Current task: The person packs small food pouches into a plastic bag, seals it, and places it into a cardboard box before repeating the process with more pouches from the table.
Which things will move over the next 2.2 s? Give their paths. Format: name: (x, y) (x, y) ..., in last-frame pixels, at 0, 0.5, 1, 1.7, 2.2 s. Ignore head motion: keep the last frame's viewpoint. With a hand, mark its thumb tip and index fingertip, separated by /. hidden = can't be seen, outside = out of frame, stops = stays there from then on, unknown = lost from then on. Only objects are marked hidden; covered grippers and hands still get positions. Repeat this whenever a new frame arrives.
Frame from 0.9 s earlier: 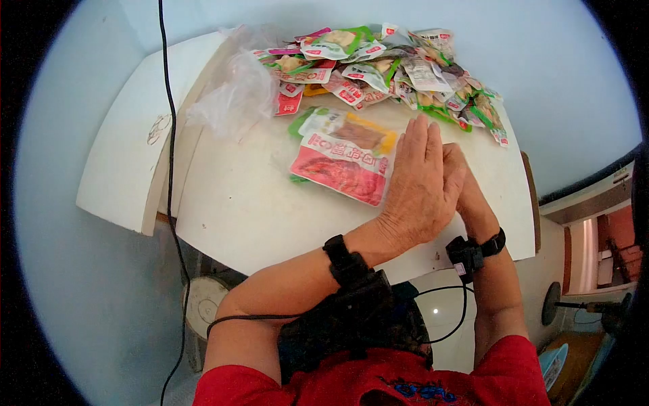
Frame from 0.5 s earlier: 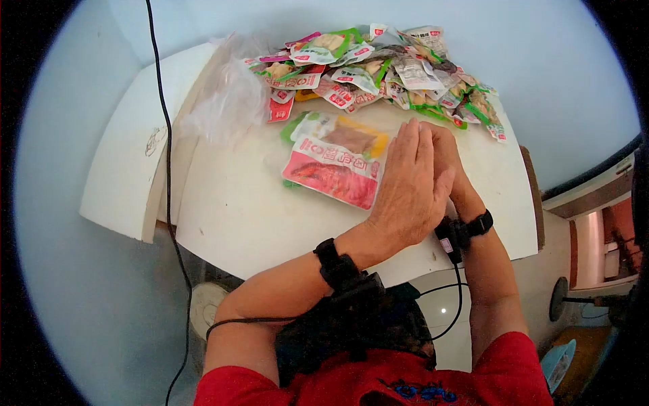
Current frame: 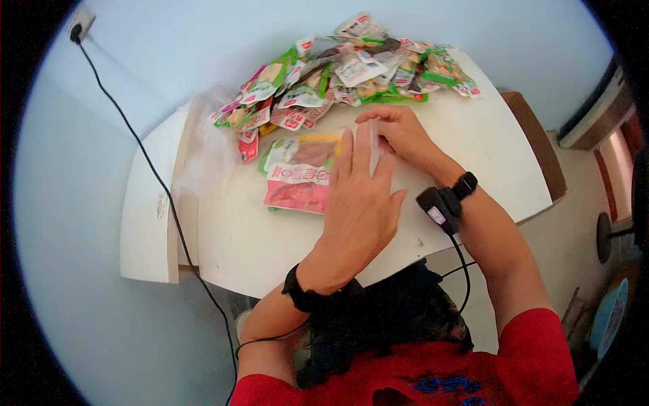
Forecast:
clear zip bag of food pouches: (315, 172) (326, 174) (321, 180) (379, 309) (378, 296)
left hand: (398, 190)/(386, 154) (364, 233)/(360, 227) (311, 230)/(308, 234) (225, 301)/(230, 281) (251, 303)/(244, 292)
right hand: (373, 125)/(361, 127) (376, 133)/(360, 130) (375, 150)/(369, 145) (462, 223)/(453, 212) (465, 223)/(459, 216)

